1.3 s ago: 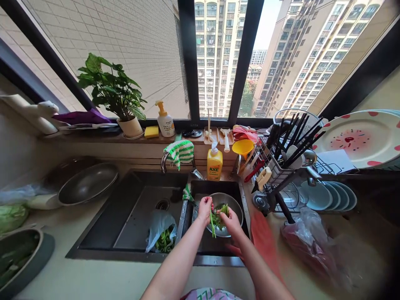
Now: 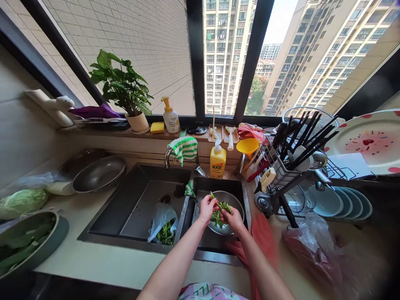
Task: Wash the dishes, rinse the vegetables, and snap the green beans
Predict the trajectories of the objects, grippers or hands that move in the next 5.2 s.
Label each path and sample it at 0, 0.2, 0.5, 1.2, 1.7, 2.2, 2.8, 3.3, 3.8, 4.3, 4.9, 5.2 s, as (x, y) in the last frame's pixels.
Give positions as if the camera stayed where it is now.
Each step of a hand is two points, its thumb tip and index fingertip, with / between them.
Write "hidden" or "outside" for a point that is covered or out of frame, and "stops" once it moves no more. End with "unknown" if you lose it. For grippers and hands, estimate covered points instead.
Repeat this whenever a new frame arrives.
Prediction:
translucent plastic bag of green beans: (164, 225) (164, 225) (164, 225) (162, 225) (158, 226) (156, 222) (141, 212) (161, 241) (157, 242) stops
green bean stalk: hidden hidden hidden hidden hidden hidden hidden hidden (200, 220) (212, 229) (205, 219) (216, 208)
left hand: (219, 198)/(216, 201) (223, 206)/(220, 207) (223, 202)/(222, 208) (172, 224)/(177, 222) (146, 220)/(155, 209) (146, 200)/(147, 202) (107, 195)/(111, 201) (147, 227)/(154, 218) (193, 225)/(195, 226) (219, 216)/(216, 216) (216, 209)/(214, 211) (214, 211)/(215, 215)
right hand: (220, 209)/(222, 212) (225, 205)/(226, 209) (220, 210)/(221, 211) (223, 220)/(224, 219) (174, 237)/(166, 232) (168, 221)/(168, 218) (157, 213)/(150, 206) (170, 241)/(167, 241) (203, 224)/(205, 221) (216, 207)/(218, 213) (218, 199)/(219, 199) (220, 211)/(219, 215)

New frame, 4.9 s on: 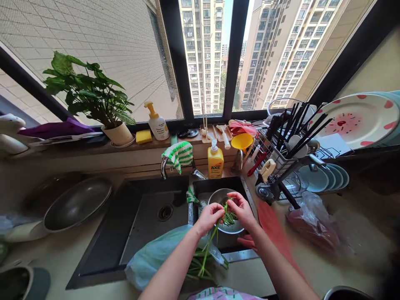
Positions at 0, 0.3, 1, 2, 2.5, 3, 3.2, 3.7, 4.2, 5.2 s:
green bean stalk: (219, 223) (226, 209) (225, 213) hidden hidden hidden hidden hidden hidden hidden
green bean stalk: hidden hidden hidden (195, 211) outside hidden outside (215, 241) (227, 207) (228, 209)
left hand: (227, 210)/(224, 212) (224, 213)/(226, 216) (223, 215)/(225, 216) (226, 218)/(226, 219) outside unknown
right hand: (228, 200)/(227, 199) (231, 211)/(231, 216) (225, 215)/(224, 213) (233, 217)/(234, 222) unknown

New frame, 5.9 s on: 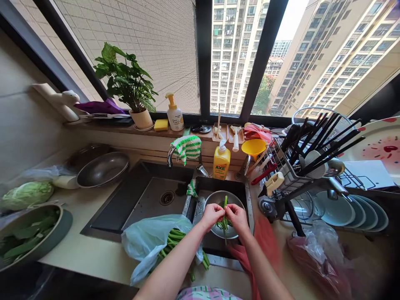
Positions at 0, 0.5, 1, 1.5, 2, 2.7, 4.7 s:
right hand: (224, 206)/(224, 209) (226, 205)/(225, 208) (229, 208)/(229, 208) (222, 211)/(224, 214) (232, 202)/(231, 207) (228, 211)/(227, 211) (190, 237)/(193, 241)

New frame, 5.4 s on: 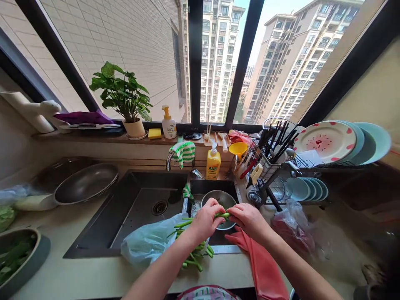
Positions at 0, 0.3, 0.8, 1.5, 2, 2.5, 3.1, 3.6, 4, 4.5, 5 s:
green bean stalk: (216, 217) (217, 215) (216, 208) (176, 236) outside outside (57, 290) (221, 215) (217, 211) (222, 219) (222, 204)
left hand: (222, 219)/(225, 215) (225, 215)/(226, 216) (216, 206)/(220, 208) (193, 218)/(194, 217) (73, 283)/(91, 273) unknown
right hand: (230, 216)/(230, 215) (232, 215)/(231, 219) (221, 207)/(219, 211) (196, 219)/(196, 223) (85, 275)/(94, 278) unknown

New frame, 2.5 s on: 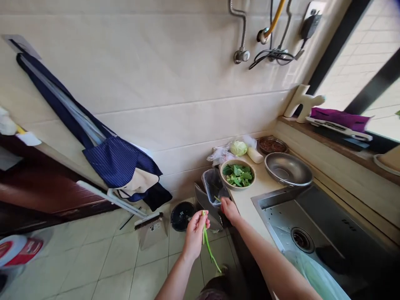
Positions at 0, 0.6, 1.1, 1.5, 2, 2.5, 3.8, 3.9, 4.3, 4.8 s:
green bean stalk: (208, 242) outside hidden outside outside hidden outside outside outside outside
left hand: (207, 215)/(209, 212) (376, 292)/(355, 275) unknown

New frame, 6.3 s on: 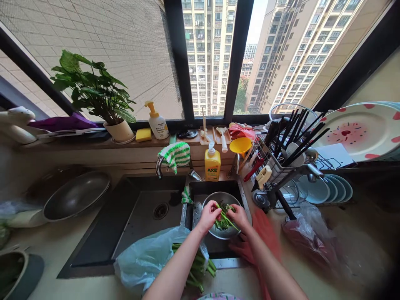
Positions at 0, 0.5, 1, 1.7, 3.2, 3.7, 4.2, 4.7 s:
green bean stalk: hidden hidden hidden (182, 249) (193, 225) (207, 245) (174, 283) (164, 281)
left hand: (223, 209)/(218, 209) (224, 211)/(224, 208) (181, 254)/(185, 255) (175, 256)/(183, 243) (190, 231)/(194, 229) (208, 244)/(210, 243) (191, 253)/(189, 255) (168, 250)/(170, 242)
right hand: (225, 210)/(226, 213) (224, 208)/(224, 210) (203, 235)/(199, 235) (194, 244)/(193, 247) (239, 213)/(239, 217) (213, 236)/(213, 233) (186, 247)/(194, 250) (175, 258)/(170, 248)

